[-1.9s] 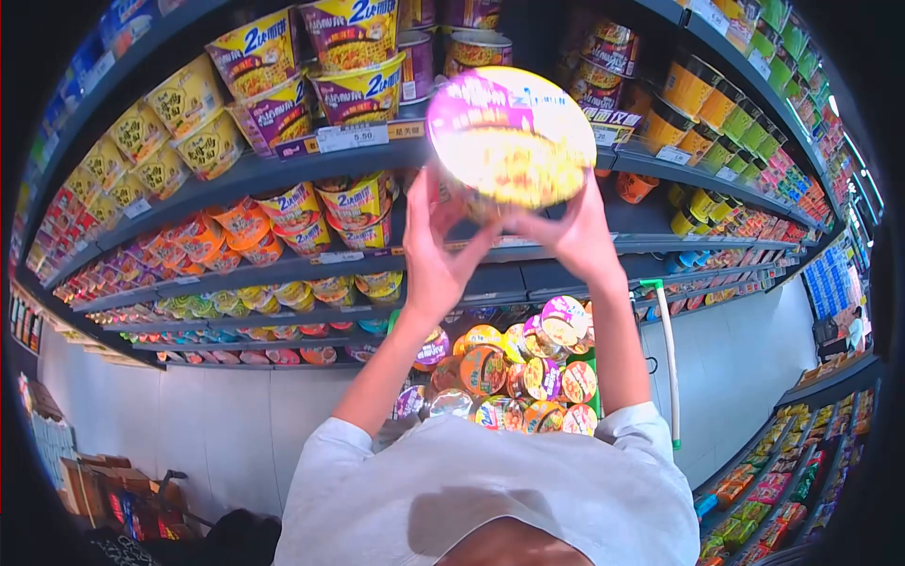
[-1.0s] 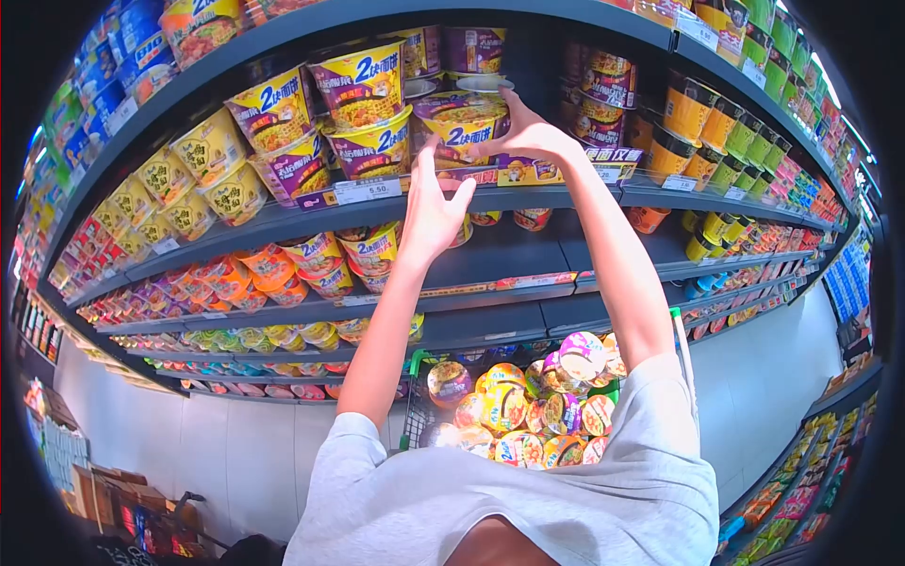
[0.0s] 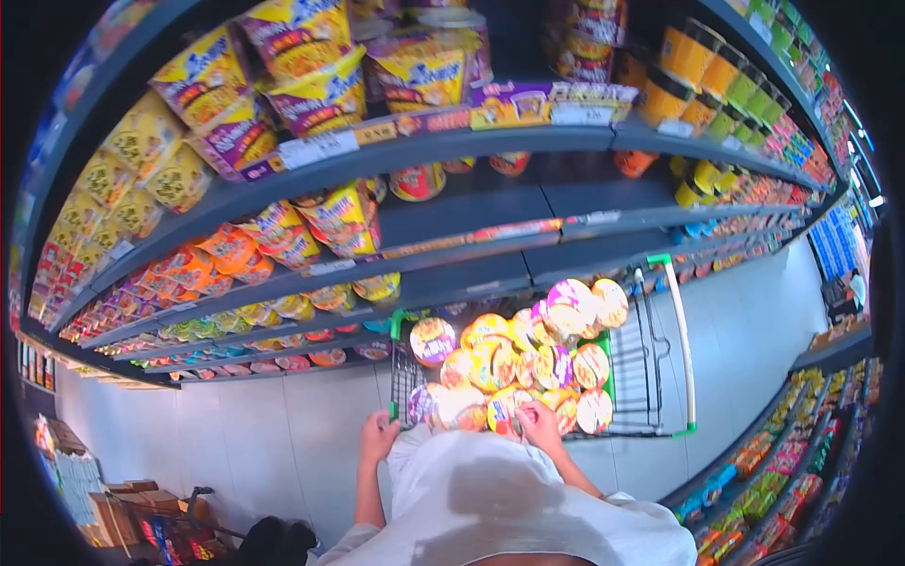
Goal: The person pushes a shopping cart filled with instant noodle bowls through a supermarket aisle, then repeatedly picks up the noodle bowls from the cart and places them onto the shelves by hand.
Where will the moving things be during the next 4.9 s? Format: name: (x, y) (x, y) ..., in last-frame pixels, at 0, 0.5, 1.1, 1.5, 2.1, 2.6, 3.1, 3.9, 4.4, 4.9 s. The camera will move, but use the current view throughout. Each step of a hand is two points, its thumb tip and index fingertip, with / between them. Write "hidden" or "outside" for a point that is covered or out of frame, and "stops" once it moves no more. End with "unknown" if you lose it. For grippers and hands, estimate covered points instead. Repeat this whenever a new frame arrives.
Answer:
purple and yellow noodle bowl: (570, 307) (570, 307) (570, 307) (575, 306) (567, 321) (562, 311) (520, 313) (498, 206) outside (423, 5)
left hand: (401, 421)/(389, 408) (503, 382)/(500, 361) (550, 361)/(545, 338) (571, 305)/(554, 285) (549, 327)/(533, 328) (516, 317)/(518, 307) (468, 307)/(490, 297) (462, 307)/(440, 205) (449, 25)/outside (425, 82)/(372, 28)
right hand: (516, 407)/(522, 406) (496, 393)/(501, 383) (565, 383)/(571, 372) (584, 328)/(588, 323) (575, 339)/(581, 336) (599, 323)/(596, 317) (581, 299)/(556, 290) (505, 308)/(556, 182) (469, 20)/outside (444, 27)/outside

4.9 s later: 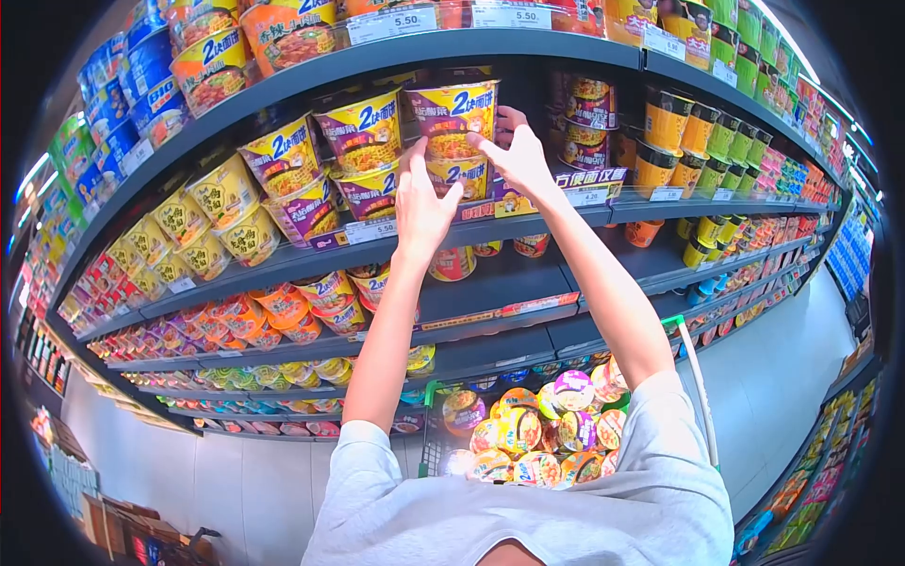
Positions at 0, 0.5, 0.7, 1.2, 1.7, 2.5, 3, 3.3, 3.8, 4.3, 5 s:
left hand: (458, 182)/(420, 139) (460, 252)/(436, 219) (453, 384)/(443, 366) (438, 454)/(428, 437) (463, 465)/(456, 455) (526, 457)/(524, 446) (570, 493)/(567, 480) (573, 475)/(566, 464) (576, 470)/(567, 458) (570, 477)/(561, 467) (576, 459)/(567, 459)
right hand: (470, 139)/(501, 109) (520, 175)/(525, 165) (534, 327)/(534, 325) (533, 445)/(536, 443) (523, 480)/(526, 474) (572, 488)/(579, 481) (604, 463)/(607, 456) (600, 452)/(601, 443) (597, 455)/(600, 449) (595, 463)/(600, 454) (596, 462)/(597, 460)

